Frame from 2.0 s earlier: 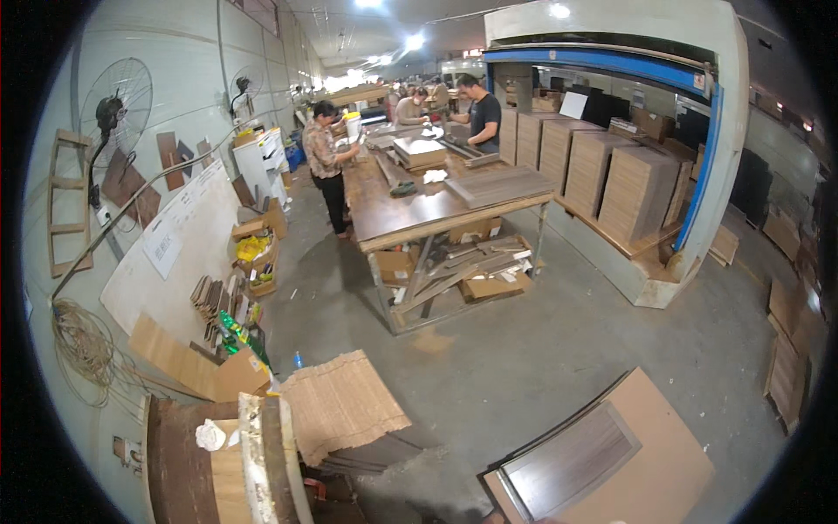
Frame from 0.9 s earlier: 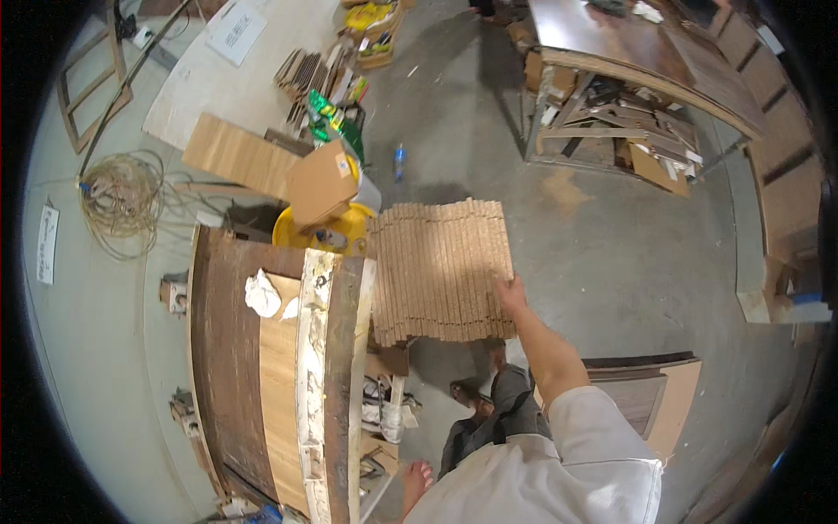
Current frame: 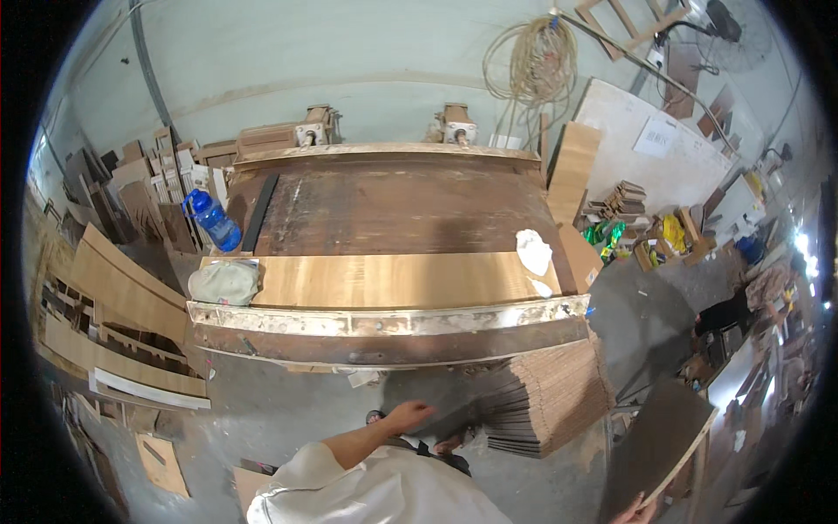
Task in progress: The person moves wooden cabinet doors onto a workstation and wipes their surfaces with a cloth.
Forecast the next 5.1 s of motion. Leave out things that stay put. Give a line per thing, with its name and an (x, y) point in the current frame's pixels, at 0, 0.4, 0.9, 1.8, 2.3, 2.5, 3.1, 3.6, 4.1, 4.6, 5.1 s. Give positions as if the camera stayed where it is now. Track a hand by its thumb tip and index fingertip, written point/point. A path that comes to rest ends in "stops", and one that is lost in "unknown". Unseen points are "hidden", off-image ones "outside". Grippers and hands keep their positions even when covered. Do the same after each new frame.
grey wood-grain cabinet door: (659, 452) (651, 306) (389, 258) (383, 214) (384, 216) (377, 217) (380, 212) (380, 212) (378, 212) (378, 224) (379, 213)
left hand: (433, 410)/(430, 410) (443, 280)/(468, 287) (261, 275)/(271, 276) (294, 253)/(282, 239) (304, 219)/(293, 209) (297, 219)/(287, 212) stops
right hand: (640, 491)/(644, 492) (675, 488)/(676, 482) (521, 277)/(522, 269) (466, 228)/(479, 212) (468, 218)/(479, 208) stops

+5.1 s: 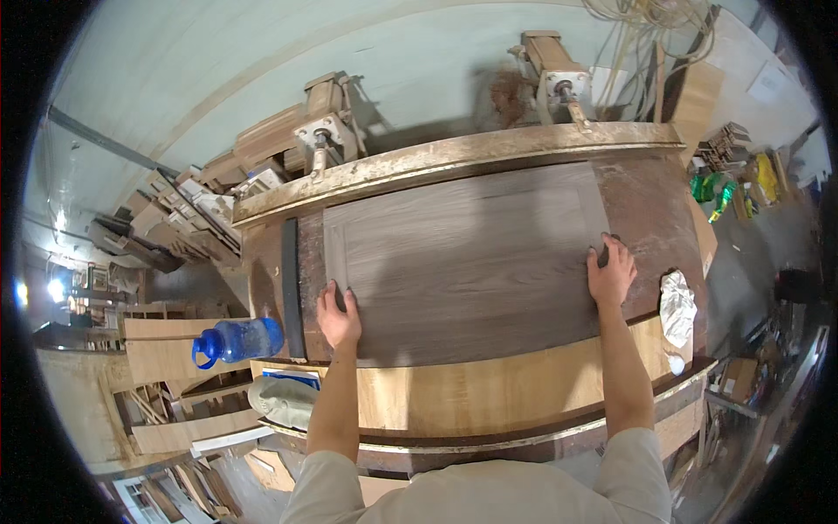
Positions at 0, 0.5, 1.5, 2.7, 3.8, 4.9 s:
grey wood-grain cabinet door: (467, 265) (472, 262) (442, 267) (442, 267) (467, 272) (463, 417)
white cloth: (677, 308) (677, 308) (352, 219) (342, 246) (640, 278) (650, 338)
left hand: (347, 293)/(331, 282) (345, 291)/(330, 280) (356, 294)/(338, 283) (357, 293)/(338, 283) (338, 296)/(321, 285) (266, 438)/(305, 420)
right hand: (594, 252)/(607, 235) (592, 254)/(607, 235) (370, 216)/(365, 197) (342, 253)/(334, 237) (638, 277)/(651, 258) (720, 414)/(700, 377)

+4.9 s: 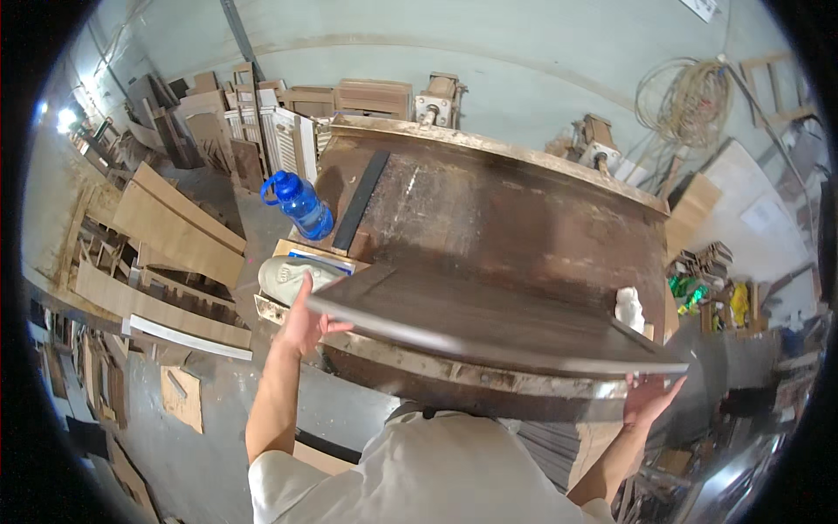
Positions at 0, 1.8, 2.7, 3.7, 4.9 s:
grey wood-grain cabinet door: (491, 321) (490, 332) (490, 332) (487, 332) (502, 336)
white cloth: (630, 309) (614, 298) (390, 375) (373, 384) (418, 263)
left hand: (309, 272)/(345, 283) (437, 371)/(428, 357) (409, 387)/(409, 375) (383, 387)/(372, 359) (407, 319)/(384, 290)
right hand: (684, 375)/(664, 355) (628, 293)/(624, 283) (413, 343)/(404, 345) (387, 376)/(376, 370) (415, 257)/(416, 251)

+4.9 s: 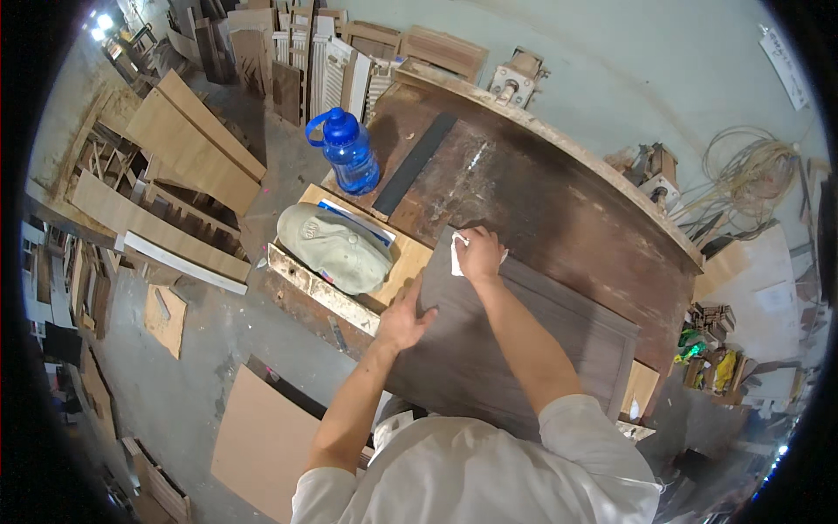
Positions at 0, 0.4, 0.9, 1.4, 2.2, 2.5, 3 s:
grey wood-grain cabinet door: (517, 341) (513, 340) (503, 343) (491, 347) (490, 340) (491, 339) (485, 333)
white cloth: (465, 254) (458, 255) (555, 364) (574, 332) (553, 289) (515, 300) (648, 361)
left hand: (436, 310)/(417, 272) (434, 308)/(417, 269) (424, 307)/(406, 273) (419, 301)/(404, 271) (416, 297)/(403, 267) (408, 294)/(395, 265) (389, 279)/(387, 258)
right hand: (457, 242)/(459, 234) (452, 245)/(453, 240) (557, 350)/(558, 347) (577, 315)/(580, 314) (555, 278)/(554, 275) (521, 290)/(519, 284) (656, 361)/(662, 358)

